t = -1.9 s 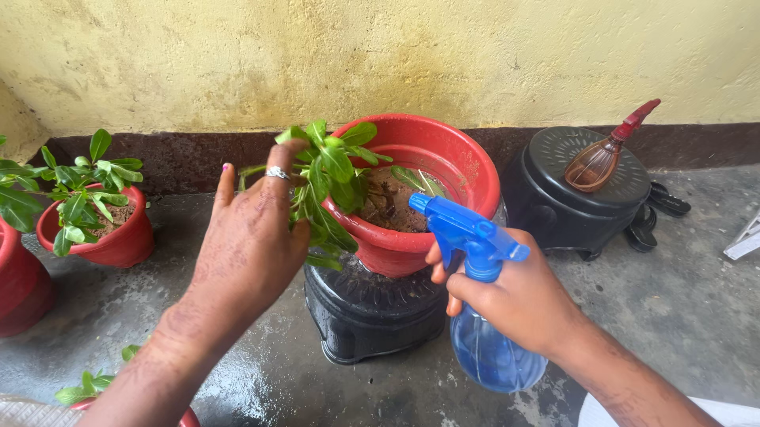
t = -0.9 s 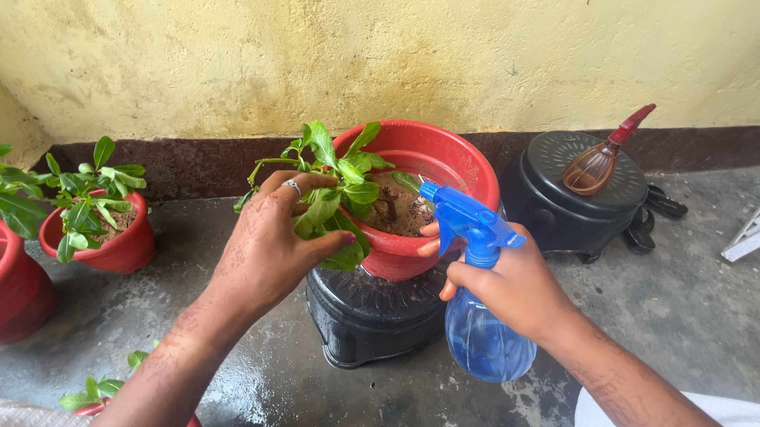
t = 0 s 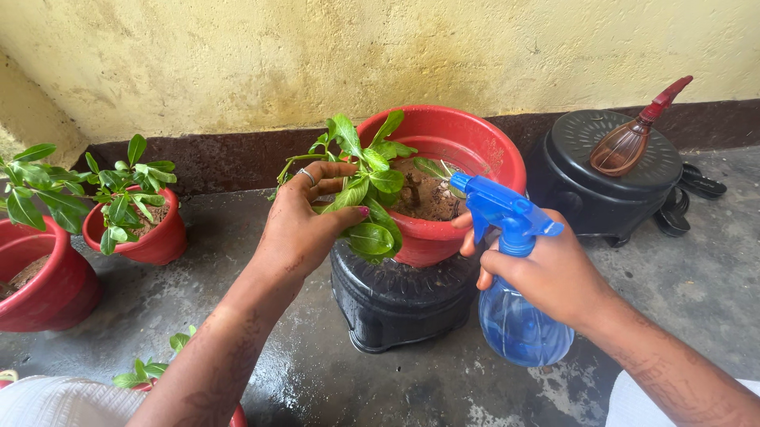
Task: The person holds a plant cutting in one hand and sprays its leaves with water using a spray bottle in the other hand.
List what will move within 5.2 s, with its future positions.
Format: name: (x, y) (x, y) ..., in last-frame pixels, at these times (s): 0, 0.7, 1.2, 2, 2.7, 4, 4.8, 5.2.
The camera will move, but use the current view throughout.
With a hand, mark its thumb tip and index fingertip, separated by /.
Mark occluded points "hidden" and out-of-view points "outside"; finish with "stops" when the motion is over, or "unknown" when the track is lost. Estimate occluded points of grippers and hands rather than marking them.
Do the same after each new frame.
blue spray bottle: (518, 276) (518, 288) (516, 299) (519, 306) (506, 295) (448, 258) (403, 310) (347, 293)
leafy green plant cutting: (362, 181) (372, 183) (373, 184) (386, 180) (396, 181) (356, 170) stops
left hand: (361, 213)/(356, 174) (369, 207)/(352, 152) (372, 206)/(355, 155) (366, 180)/(378, 161) (386, 218)/(383, 158) (440, 342)/(362, 171) (419, 292)/(399, 243) (357, 275)/(367, 238)
right hand: (486, 260)/(460, 226) (485, 272)/(457, 246) (484, 287)/(451, 251) (483, 287)/(455, 262) (474, 282)/(448, 250) (414, 229)/(412, 221) (385, 282)/(376, 229) (429, 233)/(415, 173)

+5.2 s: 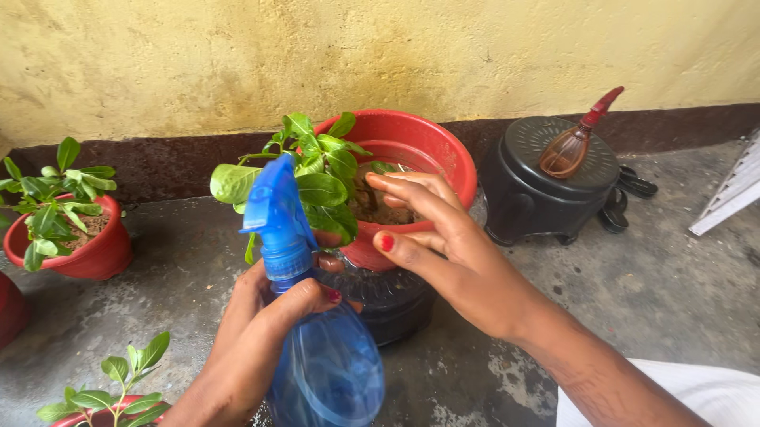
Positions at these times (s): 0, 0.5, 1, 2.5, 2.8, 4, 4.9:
blue spray bottle: (306, 302) (306, 319) (317, 317) (322, 331) (322, 331) (313, 338) (302, 299)
leafy green plant cutting: (309, 176) (315, 175) (301, 175) (347, 171) (339, 171) (338, 182) (344, 167)
left hand: (316, 284)/(327, 245) (335, 287)/(321, 275) (344, 302)/(331, 292) (357, 317)/(341, 266) (361, 302)/(340, 277) (352, 289)/(341, 299) (337, 271)/(337, 278)
right hand: (385, 240)/(372, 180) (357, 255)/(342, 186) (366, 252)/(351, 183) (398, 234)/(408, 163) (393, 232)/(402, 160) (393, 239)/(398, 166) (409, 245)/(388, 192)

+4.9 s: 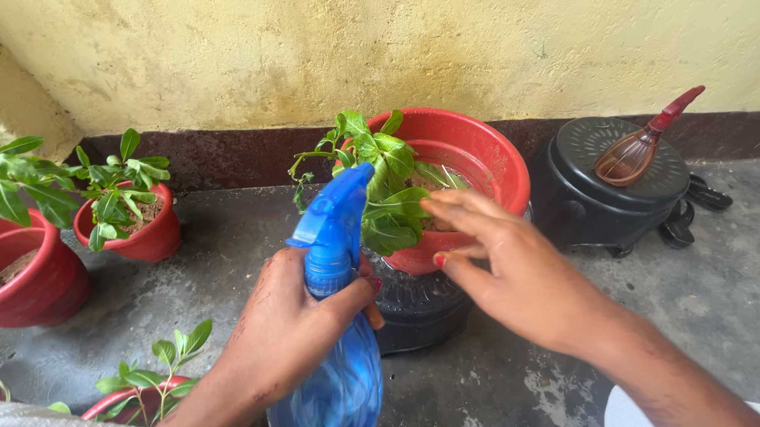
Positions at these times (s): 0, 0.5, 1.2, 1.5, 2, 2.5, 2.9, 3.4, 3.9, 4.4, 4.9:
blue spray bottle: (330, 308) (329, 310) (317, 300) (319, 302) (318, 307) (327, 304) (321, 296) (319, 302) (320, 291) stops
leafy green plant cutting: (380, 176) (384, 180) (388, 179) (391, 176) (393, 180) (402, 178) (399, 179) (406, 173) (405, 176) stops
left hand: (367, 282)/(367, 288) (367, 272)/(360, 280) (357, 256)/(347, 266) (357, 264)/(349, 267) (358, 270)/(352, 277) (367, 269)/(354, 269) (359, 267)/(349, 276) (360, 256)/(347, 265) (355, 273)/(343, 248) (349, 281)/(346, 250) (348, 277)/(355, 254)
right hand: (445, 259)/(425, 201) (470, 244)/(456, 186) (482, 223)/(458, 191) (490, 224)/(466, 195) (483, 225)/(464, 191) (473, 246)/(466, 192) (476, 246)/(467, 190) (481, 222)/(479, 162) (480, 231)/(476, 176) (473, 239)/(469, 186) (472, 238)/(465, 187)

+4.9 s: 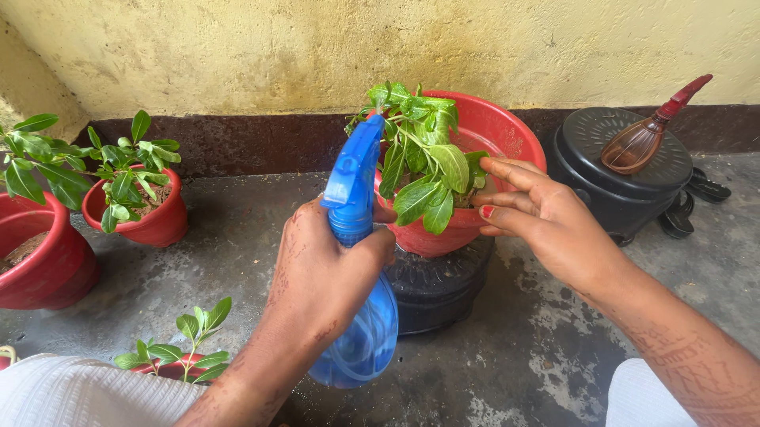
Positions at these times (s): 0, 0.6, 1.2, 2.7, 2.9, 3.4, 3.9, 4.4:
blue spray bottle: (353, 255) (353, 271) (354, 250) (355, 224) (352, 225) (360, 241) (355, 244) (360, 251)
leafy green plant cutting: (427, 154) (443, 140) (414, 151) (429, 156) (432, 157) (435, 153) (436, 157) (434, 150)
left hand: (383, 239)/(385, 220) (386, 251)/(380, 249) (382, 231)/(376, 225) (383, 198)/(384, 184) (377, 205)/(380, 202) (387, 219)/(396, 214) (385, 220)/(392, 209) (389, 231)/(389, 218)
right hand: (494, 210)/(485, 162) (504, 166)/(481, 156) (496, 185)/(480, 166) (488, 176)/(477, 144) (487, 187)/(476, 140) (494, 153)/(479, 145) (486, 171)/(475, 146) (483, 168)/(478, 154)

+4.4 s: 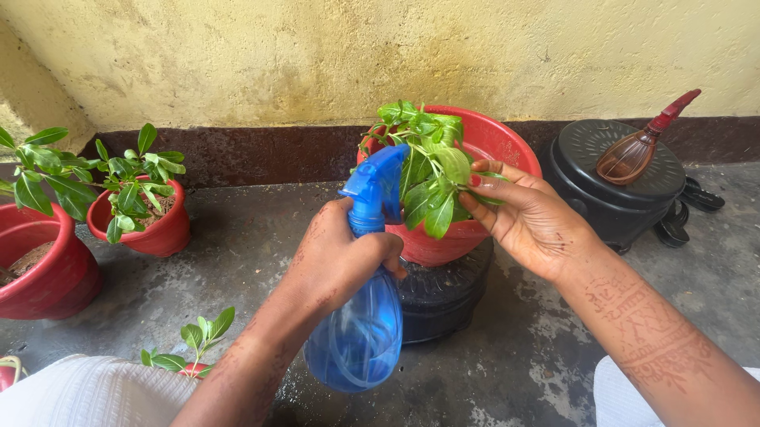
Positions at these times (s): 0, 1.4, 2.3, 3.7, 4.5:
leafy green plant cutting: (432, 164) (430, 168) (422, 171) stops
right hand: (479, 181)/(475, 167) (479, 187)/(464, 151) (479, 187)/(458, 167) (476, 209)/(471, 195) (475, 206)/(468, 192)

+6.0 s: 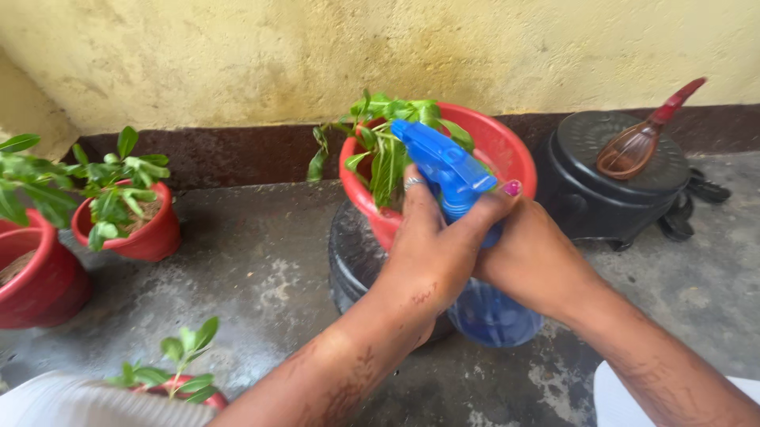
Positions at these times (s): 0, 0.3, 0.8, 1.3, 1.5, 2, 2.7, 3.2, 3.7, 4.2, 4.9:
blue spray bottle: (475, 237) (490, 243) (522, 260) (548, 259) (557, 267) (546, 273) (533, 275) (526, 286) (533, 272) (538, 265) (555, 280)
leafy green plant cutting: (392, 142) (392, 142) (405, 146) (403, 163) (400, 158) (399, 167) (405, 163) (406, 150) (400, 138) (408, 142) (398, 155)
left hand: (502, 190)/(459, 159) (532, 206)/(481, 154) (414, 203)/(391, 147) (402, 213)/(384, 200) (382, 195)/(379, 182) (383, 202)/(382, 168) (416, 213)/(410, 184) (409, 192)/(409, 173) (402, 177)/(403, 151) (393, 176)/(368, 122) (385, 189)/(365, 143)
right hand: (458, 252)/(452, 217) (467, 239)/(459, 216) (485, 257)/(483, 255) (509, 263)/(509, 257) (513, 266)/(521, 266) (493, 262)/(494, 235) (491, 270)/(496, 251) (487, 285)/(478, 252) (498, 271)/(495, 258) (503, 258)/(502, 253) (518, 272)/(518, 264)

